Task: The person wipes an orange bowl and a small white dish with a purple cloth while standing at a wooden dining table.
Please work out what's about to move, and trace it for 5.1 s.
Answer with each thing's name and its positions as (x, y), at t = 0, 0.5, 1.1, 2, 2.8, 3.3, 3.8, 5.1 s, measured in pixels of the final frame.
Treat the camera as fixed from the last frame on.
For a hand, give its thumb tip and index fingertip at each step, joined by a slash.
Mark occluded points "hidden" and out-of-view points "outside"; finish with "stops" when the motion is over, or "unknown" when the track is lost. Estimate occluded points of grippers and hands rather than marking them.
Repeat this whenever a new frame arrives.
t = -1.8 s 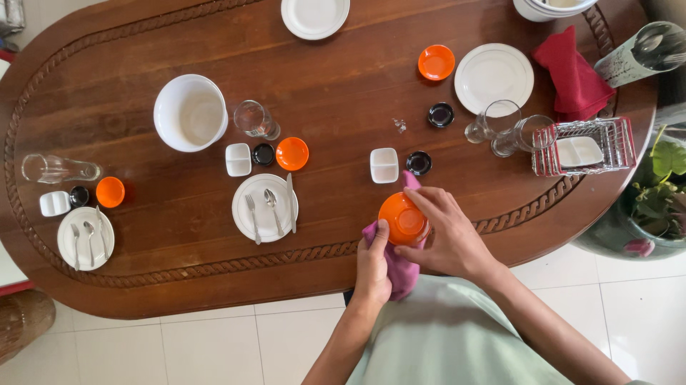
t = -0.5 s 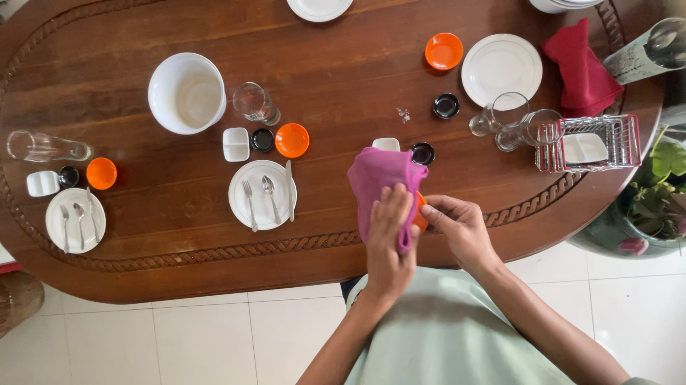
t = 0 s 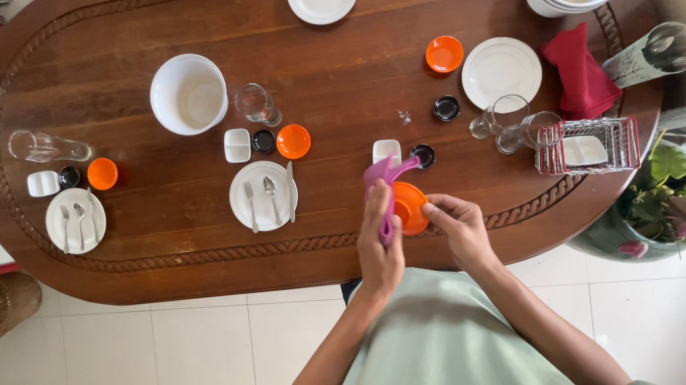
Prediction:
small orange bowl: (407, 209) (413, 187) (417, 209) (424, 176) (414, 214) (408, 196) (399, 215) (376, 216)
purple cloth: (384, 182) (394, 204) (402, 180) (386, 187) (377, 202) (400, 256) (403, 251) (404, 222)
left hand: (396, 216)/(386, 185) (399, 217)/(382, 188) (395, 209)/(388, 182) (428, 232)/(425, 193) (406, 223)/(406, 183) (371, 211)/(387, 200) (372, 219)/(393, 210) (363, 215)/(380, 201)
right hand: (428, 208)/(418, 202) (436, 198)/(427, 189) (439, 199)/(422, 202) (438, 184)/(421, 186) (425, 199)/(409, 204) (446, 183)/(428, 190) (434, 223)/(416, 174) (402, 257)/(379, 222)

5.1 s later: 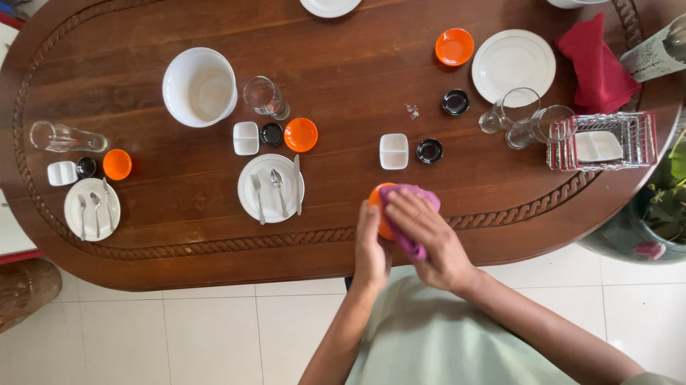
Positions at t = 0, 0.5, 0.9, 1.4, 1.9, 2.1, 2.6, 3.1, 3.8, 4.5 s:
small orange bowl: (382, 209) (383, 206) (384, 207) (387, 208) (385, 208) (378, 206) (395, 212) (382, 224) (385, 218) (387, 213)
purple cloth: (409, 214) (423, 222) (403, 216) (418, 220) (414, 231) (407, 231) (411, 258) (414, 251) (406, 214) (404, 226)
left hand: (369, 208)/(386, 194) (354, 198)/(379, 182) (371, 201)/(389, 179) (358, 197)/(387, 177) (359, 199)/(381, 175) (352, 198)/(374, 173) (374, 203)/(386, 206) (351, 202)/(389, 212) (366, 209)/(397, 196) (369, 205)/(398, 195)
right hand: (407, 250)/(384, 214) (415, 272)/(384, 235) (411, 240)/(389, 201) (418, 266)/(393, 228) (416, 246)/(398, 212) (410, 240)/(396, 210) (417, 213)/(413, 186) (416, 221)/(412, 195) (403, 232)/(399, 197) (413, 251)/(394, 211)

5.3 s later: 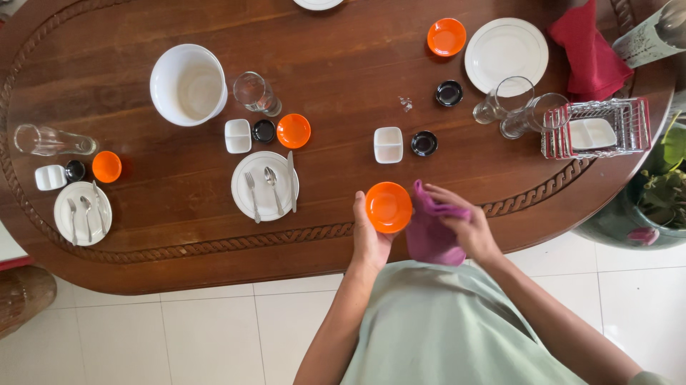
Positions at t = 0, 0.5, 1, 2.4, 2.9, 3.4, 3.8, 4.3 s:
small orange bowl: (388, 207) (367, 202) (375, 194) (370, 17) stops
purple cloth: (433, 231) (457, 222) (454, 222) (454, 222) (454, 222) (457, 221) (457, 233) (434, 239)
small white divided dish: (388, 144) (388, 144) (388, 144) (388, 144) (388, 144) (383, 146) (387, 150) (395, 194)
left hand: (357, 194)/(389, 193) (341, 190)/(362, 190) (349, 184)/(368, 185) (347, 29)/(365, 38) (362, 56)/(359, 60) (398, 161)/(363, 121) (404, 167)/(371, 129) (401, 203)/(394, 172)
right hand: (445, 223)/(429, 196) (479, 198)/(479, 197) (423, 192)/(413, 186) (381, 28)/(382, 27) (384, 32)/(389, 30) (475, 200)/(492, 185) (475, 211)/(491, 198) (450, 222)/(453, 222)

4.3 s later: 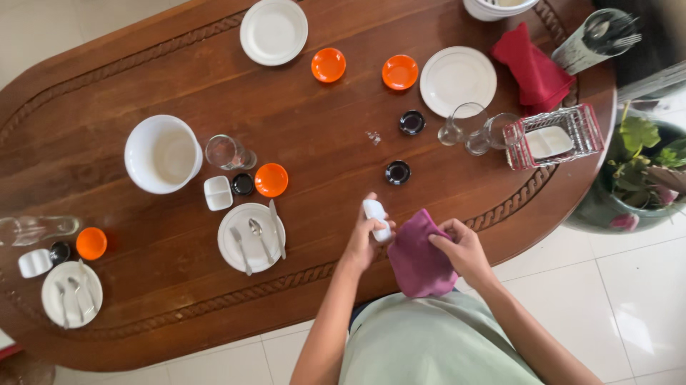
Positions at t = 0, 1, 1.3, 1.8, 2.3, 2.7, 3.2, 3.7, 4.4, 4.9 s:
purple cloth: (420, 257) (382, 258) (388, 251) (381, 259) (362, 280) (343, 289) (351, 290) (344, 279) (350, 265) (345, 280)
small white divided dish: (376, 219) (360, 248) (375, 256) (373, 275) (352, 276) (338, 252) (324, 263) (322, 249) (326, 239) (324, 240)
left hand: (382, 228)/(372, 198) (336, 242)/(363, 216) (351, 245)/(380, 225) (352, 248)/(381, 238) (330, 249)/(365, 249) (304, 253)/(349, 235) (292, 251)/(332, 228) (294, 256)/(323, 219) (298, 233)/(331, 212) (286, 233)/(321, 212)
right hand: (432, 239)/(435, 238) (391, 282)/(373, 241) (385, 266)/(372, 224) (383, 280)/(365, 237) (369, 279)/(344, 242) (348, 303)/(323, 267) (354, 305)/(332, 267) (351, 296)/(330, 260) (353, 288)/(330, 245) (349, 300)/(322, 266)

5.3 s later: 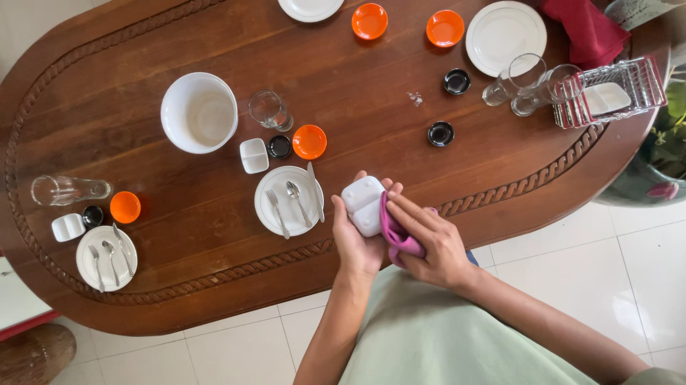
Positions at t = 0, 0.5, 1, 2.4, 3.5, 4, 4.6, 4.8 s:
purple cloth: (399, 235) (419, 235) (402, 251) (399, 233) (412, 244) (409, 258) (413, 224) (394, 220)
small white divided dish: (364, 205) (372, 208) (360, 209) (374, 214) (384, 207) (373, 205) (376, 210) (380, 223)
left hand: (331, 196)/(364, 172) (333, 193)/(367, 172) (325, 193)/(355, 177) (342, 201)/(380, 182) (346, 197)/(364, 179) (327, 196)/(363, 173) (344, 202)/(365, 178) (358, 208)/(384, 189)
right hand: (401, 248)/(390, 201) (419, 217)/(402, 171) (411, 262)/(384, 226) (404, 253)/(386, 217) (394, 242)/(397, 208) (405, 226)/(394, 217) (410, 227)/(402, 193) (396, 236)/(386, 201)

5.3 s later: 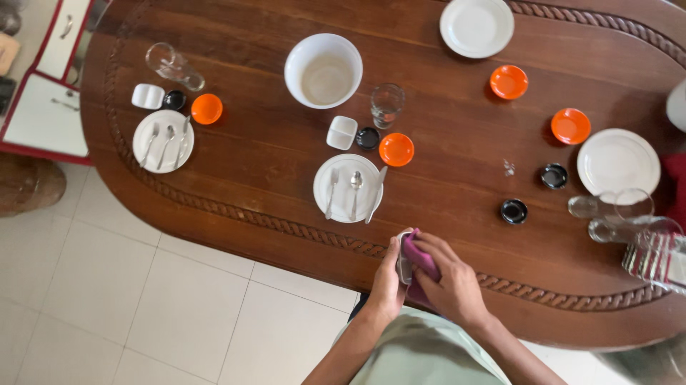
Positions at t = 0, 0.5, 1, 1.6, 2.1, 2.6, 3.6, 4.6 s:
purple cloth: (419, 263) (424, 280) (422, 245) (413, 263) (424, 260) (449, 279) (459, 276) (436, 286)
small white divided dish: (404, 258) (408, 251) (407, 242) (407, 231) (405, 229) (425, 246) (417, 242) (394, 213)
left hand: (392, 239)/(414, 232) (392, 233)/(412, 227) (393, 224)/(413, 215) (382, 217)/(408, 208) (378, 215)/(408, 203) (417, 238)/(426, 213) (408, 233)/(424, 220) (372, 206)/(378, 183)
right hand: (420, 271)/(418, 239) (419, 271)/(412, 244) (422, 264)/(413, 230) (413, 282)/(405, 248) (426, 283)/(416, 246) (447, 263)/(440, 232) (454, 252)/(444, 225) (442, 267)/(433, 243)

